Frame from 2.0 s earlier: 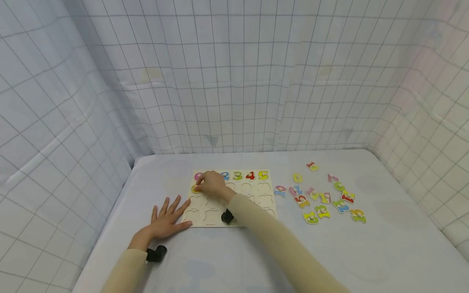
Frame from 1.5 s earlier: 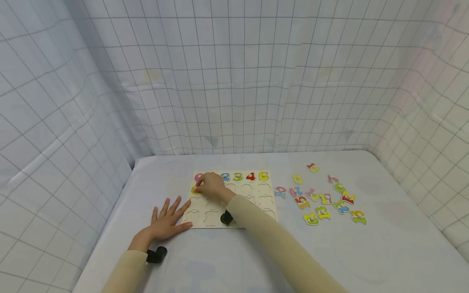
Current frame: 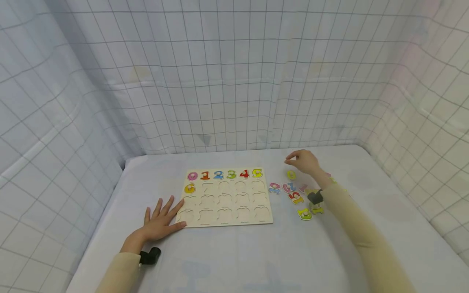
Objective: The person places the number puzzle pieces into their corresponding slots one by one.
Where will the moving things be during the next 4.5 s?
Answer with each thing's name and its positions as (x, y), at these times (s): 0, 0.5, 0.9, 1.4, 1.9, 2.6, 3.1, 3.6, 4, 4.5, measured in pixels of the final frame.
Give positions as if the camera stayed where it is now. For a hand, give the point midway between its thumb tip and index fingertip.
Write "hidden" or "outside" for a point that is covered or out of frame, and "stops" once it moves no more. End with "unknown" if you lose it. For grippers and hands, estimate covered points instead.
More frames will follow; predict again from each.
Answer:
pink number 7 puzzle piece: (325, 174) (324, 174) (324, 173) (326, 173) (321, 171) (264, 166) (221, 183) (207, 187) stops
right hand: (277, 161) (310, 166) (312, 170) (315, 173) (312, 170) (258, 166) (215, 179) (202, 186) stops

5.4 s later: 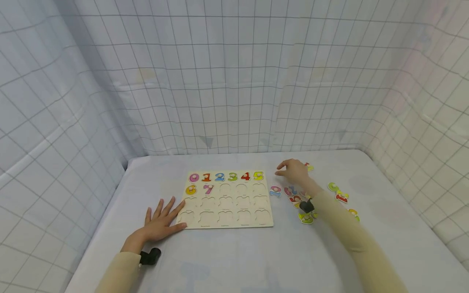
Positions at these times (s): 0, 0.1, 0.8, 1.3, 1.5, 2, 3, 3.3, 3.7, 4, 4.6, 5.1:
yellow number 8 puzzle piece: hidden hidden (292, 178) (291, 176) (285, 174) (249, 177) (225, 188) stops
right hand: (268, 172) (274, 174) (284, 178) (283, 176) (276, 173) (242, 176) (216, 187) (216, 188) (216, 188) (217, 188) (230, 185) (297, 175)

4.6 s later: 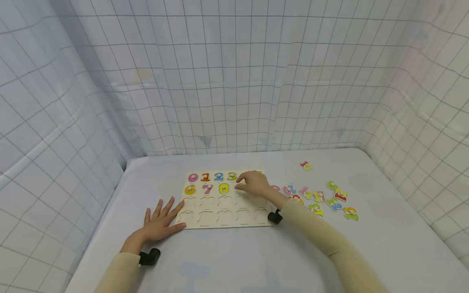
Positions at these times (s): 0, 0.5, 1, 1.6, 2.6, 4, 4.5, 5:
green number 9 puzzle piece: (332, 186) (332, 186) (332, 186) (334, 184) (247, 185) (240, 188) stops
right hand: (229, 184) (296, 174) (323, 185) (324, 182) (242, 183) (234, 188) (235, 189) (251, 195)

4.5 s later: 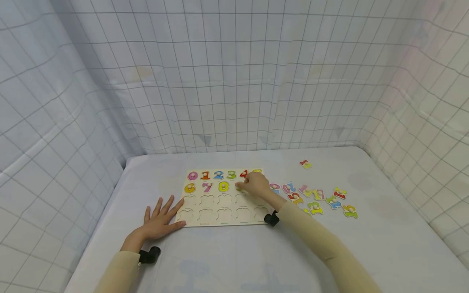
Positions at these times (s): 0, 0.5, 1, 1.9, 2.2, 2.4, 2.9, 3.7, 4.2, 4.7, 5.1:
blue and pink number 10 puzzle piece: (274, 188) (274, 188) (274, 188) (274, 188) (274, 188) (274, 188) (274, 188) (262, 186) (258, 186) stops
right hand: (235, 187) (251, 193) (293, 187) (296, 193) (279, 191) (271, 188) (265, 187) (254, 185) (250, 185) stops

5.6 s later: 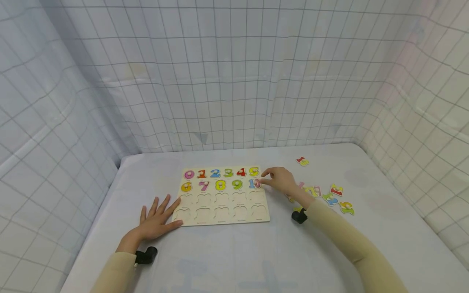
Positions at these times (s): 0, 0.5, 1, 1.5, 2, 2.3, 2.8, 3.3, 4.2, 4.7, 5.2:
yellow and red number 11 puzzle piece: (336, 190) (336, 190) (336, 190) (337, 190) (336, 190) (325, 186) (263, 182) (204, 196) (186, 200) stops
right hand: (253, 180) (294, 175) (328, 188) (330, 192) (329, 191) (317, 186) (258, 184) (199, 197) (180, 200) (178, 201) (184, 198)

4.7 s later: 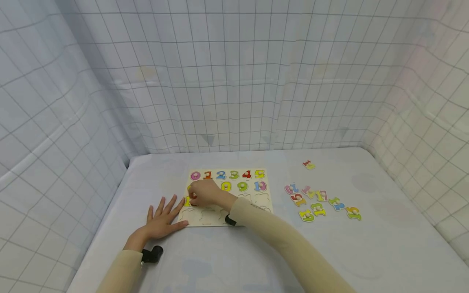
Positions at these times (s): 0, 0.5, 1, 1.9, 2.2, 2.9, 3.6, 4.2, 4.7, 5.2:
green and blue number 12 puzzle piece: (336, 203) (336, 203) (336, 203) (336, 203) (336, 204) (336, 203) (320, 194) (257, 189) (217, 198) (210, 200)
right hand: (184, 201) (190, 199) (229, 186) (326, 198) (331, 204) (330, 204) (313, 195) (250, 189) (210, 197) (203, 200)

